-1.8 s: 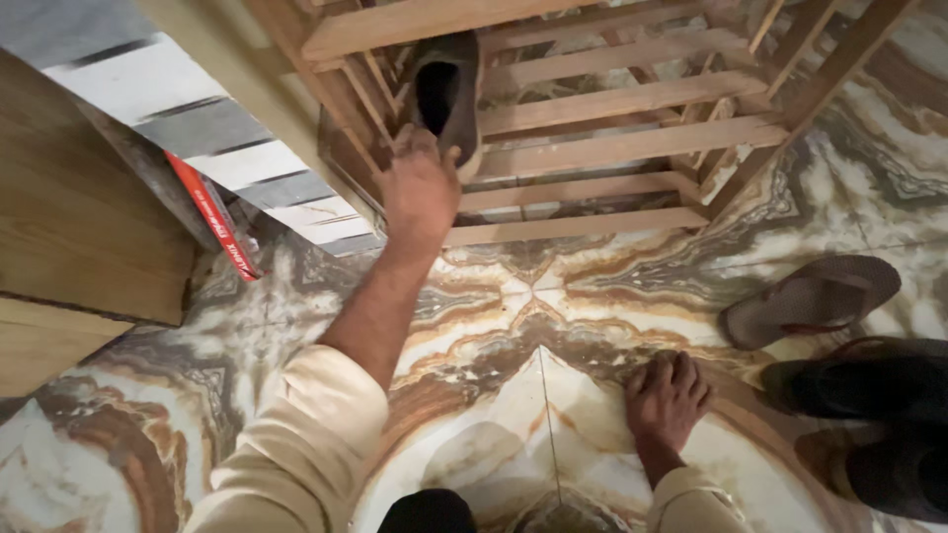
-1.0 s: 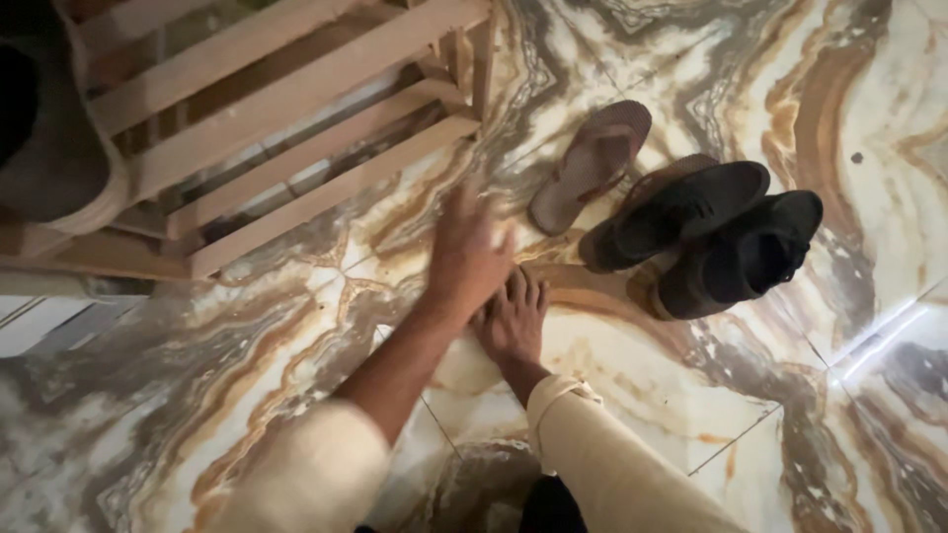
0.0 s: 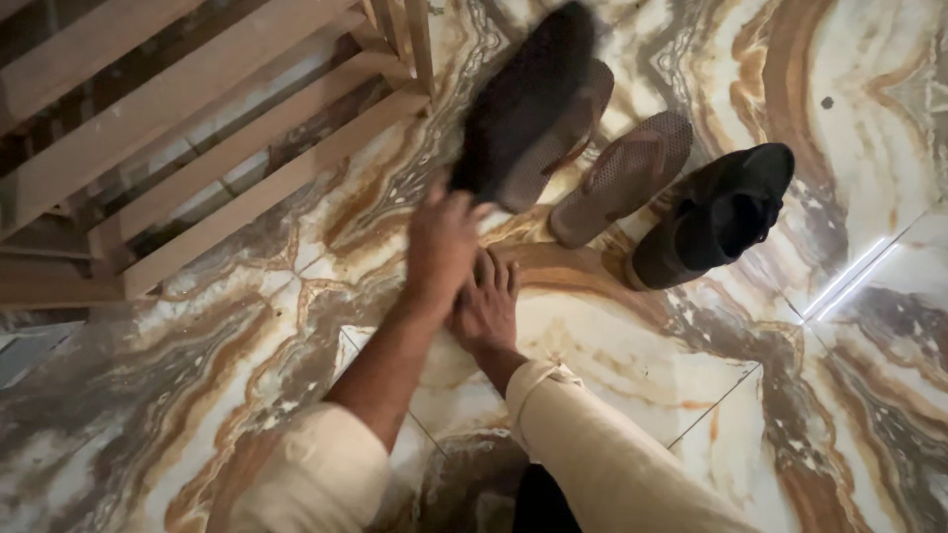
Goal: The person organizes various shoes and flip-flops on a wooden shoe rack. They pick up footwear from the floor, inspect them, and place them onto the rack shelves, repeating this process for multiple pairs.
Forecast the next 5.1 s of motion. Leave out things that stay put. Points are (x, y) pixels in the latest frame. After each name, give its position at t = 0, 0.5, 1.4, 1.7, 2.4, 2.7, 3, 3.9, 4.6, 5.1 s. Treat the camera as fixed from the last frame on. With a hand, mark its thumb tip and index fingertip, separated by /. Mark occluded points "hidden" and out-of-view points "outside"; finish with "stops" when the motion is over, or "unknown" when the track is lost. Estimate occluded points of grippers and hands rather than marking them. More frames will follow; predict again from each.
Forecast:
brown slip-on shoe: (662, 259) (662, 259) (662, 259) (662, 259) (662, 259) (662, 259) (710, 227) (100, 184) outside outside
black lace-up shoe: (523, 101) (427, 216) (443, 214) stops
black lace-up shoe: (729, 207) (729, 207) (729, 207) (725, 198) (512, 179) stops
left hand: (485, 210)/(467, 207) (412, 293)/(364, 265) (380, 277)/(367, 253) (382, 278)/(365, 251) (379, 288)/(358, 259) (376, 284)/(358, 253) (381, 283)/(360, 252) (276, 338)/(259, 317) (265, 340)/(246, 319) (263, 340)/(245, 316)
right hand: (447, 298)/(464, 261) (450, 294)/(464, 262) (674, 221)/(726, 183) (694, 236)/(727, 222) (549, 274)/(573, 237) (666, 286)/(727, 258) (665, 281)/(703, 270) (292, 301)/(325, 279) outside outside

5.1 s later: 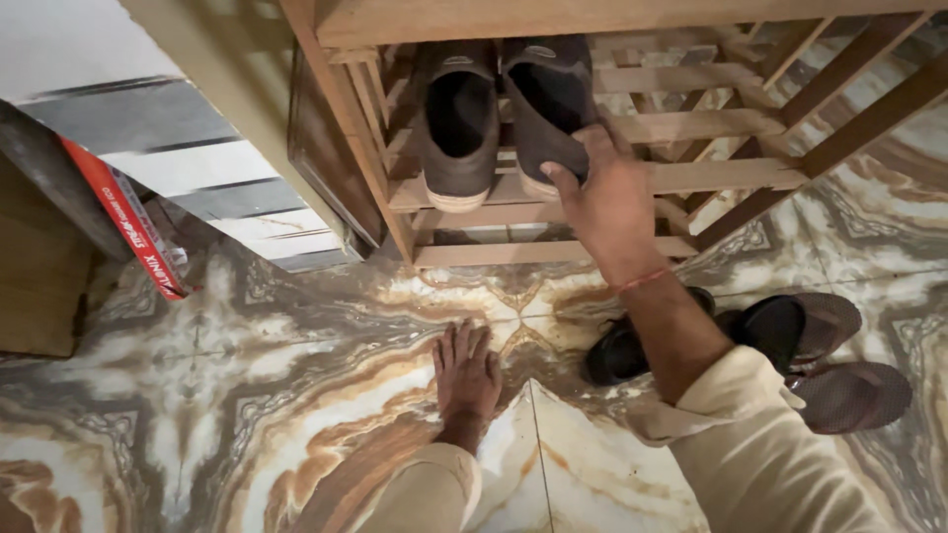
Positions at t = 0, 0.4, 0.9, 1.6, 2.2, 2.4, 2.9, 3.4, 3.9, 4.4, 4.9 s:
brown slip-on shoe: (550, 111) (550, 136) stops
black lace-up shoe: (622, 349) (622, 349) (622, 349) (552, 274) (485, 280) (483, 285) (480, 287) (485, 289) (489, 280) (485, 281) (527, 309)
left hand: (492, 356)/(487, 329) (493, 356)/(486, 329) (497, 363)/(490, 336) (493, 364)/(485, 334) (496, 376)/(478, 340) (511, 376)/(478, 335) (511, 371)/(481, 328) (499, 374)/(472, 335) (493, 367)/(477, 334) (493, 367)/(469, 331) (491, 356)/(484, 330)
right hand: (547, 167)/(577, 134) (571, 219)/(615, 166) (603, 395)/(638, 368) (526, 361)/(539, 350) (500, 374)/(493, 348) (503, 380)/(497, 353) (502, 387)/(495, 366) (500, 384)/(497, 356) (502, 368)/(500, 345) (502, 368)/(499, 352) (540, 425)/(539, 404)

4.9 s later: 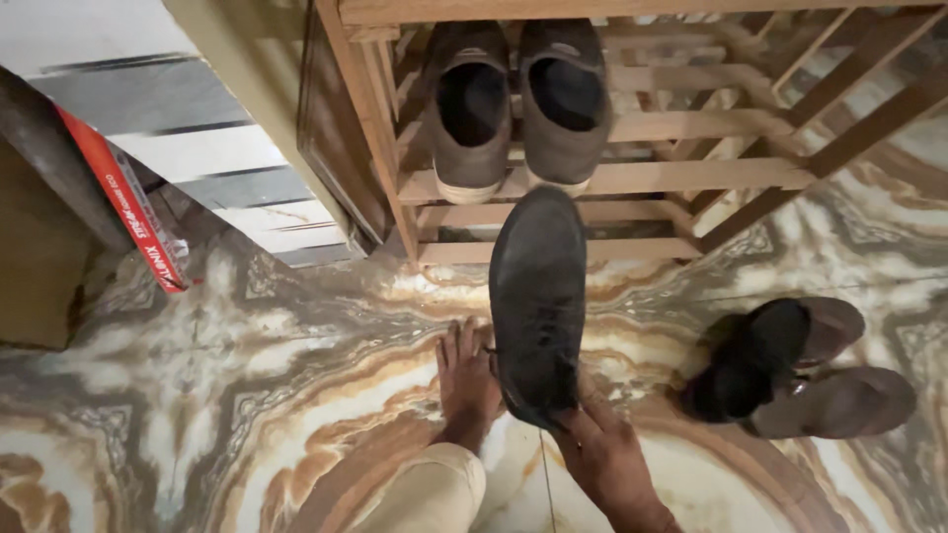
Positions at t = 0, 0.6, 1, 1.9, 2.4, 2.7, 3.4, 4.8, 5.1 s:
black lace-up shoe: (538, 303) (579, 184) (588, 185) (674, 112) (660, 102) stops
black lace-up shoe: (748, 360) (748, 360) (748, 360) (748, 360) (748, 360) (748, 360) (756, 356) (806, 141) (783, 101)
right hand: (548, 421)/(549, 400) (574, 333)/(580, 314) (583, 332)/(592, 312) (694, 197)/(725, 166) (691, 189)/(730, 138) (704, 353)/(748, 326) (704, 407)/(722, 414) (787, 244)/(806, 225) (782, 170)/(813, 136)

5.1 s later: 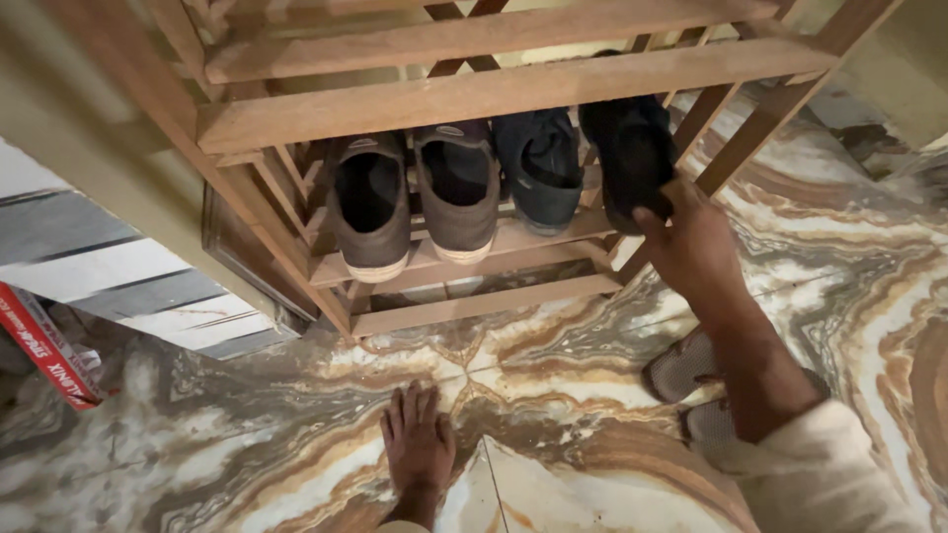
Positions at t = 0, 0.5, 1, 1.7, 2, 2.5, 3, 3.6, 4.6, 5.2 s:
black lace-up shoe: (630, 155) (614, 153) (620, 197) stops
brown flip-flop: (681, 369) (681, 369) (681, 369) (702, 347) (639, 366) (559, 377) (460, 342) (392, 299) (387, 305) (387, 305)
brown flip-flop: (718, 420) (718, 420) (718, 420) (718, 420) (718, 420) (718, 420) (718, 420) (718, 420) (770, 411) (640, 474)
left hand: (442, 416)/(432, 388) (443, 418)/(434, 390) (448, 420)/(437, 390) (441, 418)/(427, 389) (438, 417)/(428, 389) (437, 422)/(426, 392) (437, 428)/(422, 396) (445, 432)/(418, 403) (451, 428)/(442, 397) (442, 438)/(429, 406)
right hand: (642, 212)/(660, 181) (621, 195)/(639, 175) (675, 356)/(703, 325) (629, 365)/(656, 344) (592, 408)/(621, 382) (537, 449)/(560, 413) (447, 434)/(454, 404) (380, 354)/(384, 322) (693, 397)/(750, 403) (589, 485)/(595, 460)

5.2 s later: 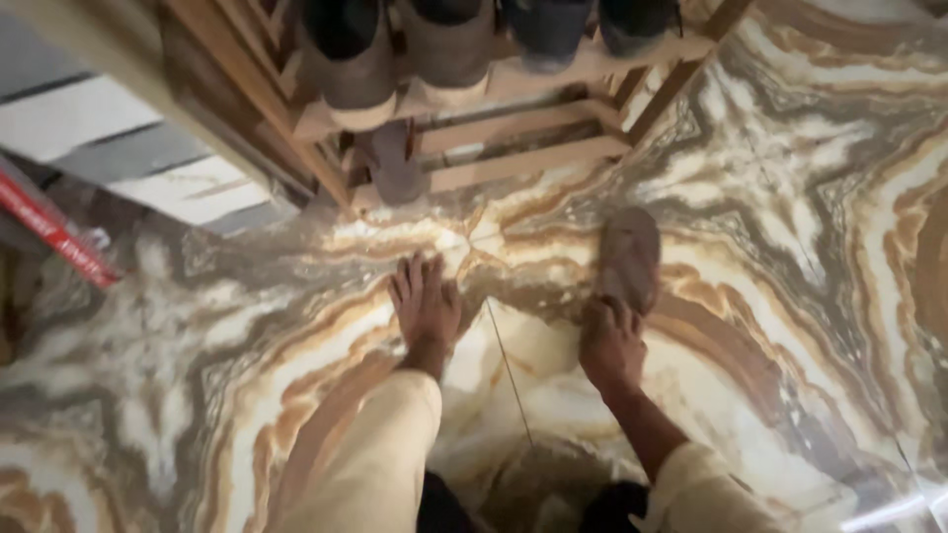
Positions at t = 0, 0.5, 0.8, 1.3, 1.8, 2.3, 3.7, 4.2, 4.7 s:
brown flip-flop: (391, 160) (391, 160) (391, 160) (391, 160) (391, 160) (391, 160) (391, 160) (391, 160) (415, 179)
brown flip-flop: (627, 266) (562, 229) (517, 168) (492, 153) (484, 152) (485, 154) (439, 134) (433, 138) (469, 153)
left hand: (451, 286)/(439, 258) (448, 345)/(440, 274) (442, 342)/(445, 269) (437, 337)/(444, 269) (438, 332)/(442, 265) (440, 335)/(440, 262) (441, 324)/(436, 259) (437, 314)/(433, 254) (439, 316)/(435, 258)
right hand: (588, 324)/(595, 303) (536, 290)/(541, 256) (499, 248)/(492, 229) (477, 229)/(471, 217) (473, 229)/(465, 216) (472, 225)/(469, 216) (425, 173)/(425, 158) (396, 147)/(403, 117) (414, 148)/(422, 139)

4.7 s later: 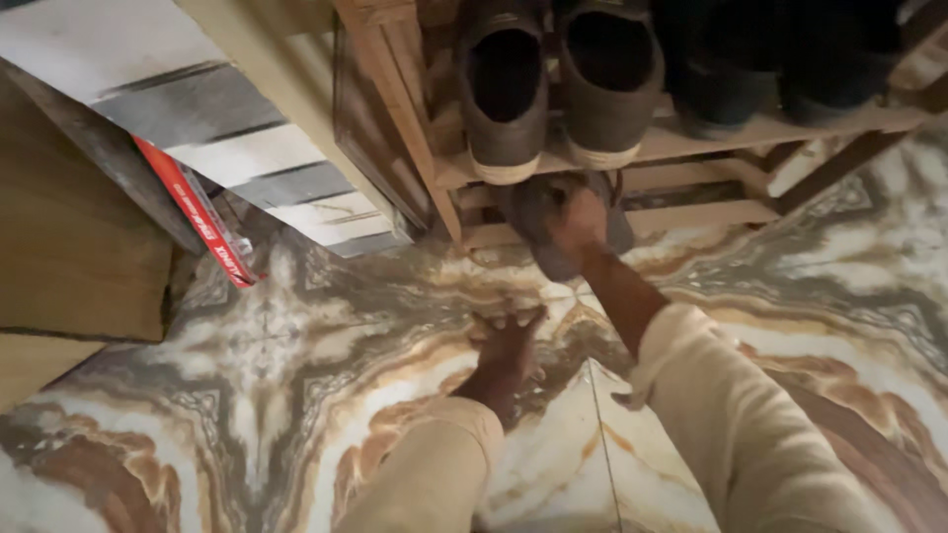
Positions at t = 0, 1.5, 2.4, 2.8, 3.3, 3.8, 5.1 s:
brown slip-on shoe: (504, 89) (545, 62) outside (923, 321) (923, 321) (923, 321) (913, 317)
brown slip-on shoe: (609, 77) (655, 91) outside outside stops
black lace-up shoe: (721, 64) (721, 64) (721, 64) (721, 64) (745, 34) outside outside
black lace-up shoe: (837, 59) (837, 59) (837, 59) (837, 59) (834, 65) outside outside
brown flip-flop: (542, 230) outside stops
brown flip-flop: (610, 215) outside stops
left hand: (540, 372)/(544, 309) (644, 184)/(618, 109) outside (910, 218)/outside (837, 157)/(842, 88) outside (852, 331)/(814, 362)
right hand: (544, 195)/(552, 185) (800, 463)/(831, 445) (782, 452)/(819, 437) (776, 449)/(807, 434) (773, 454)/(811, 438) (774, 445)/(812, 431) (768, 451)/(808, 435)

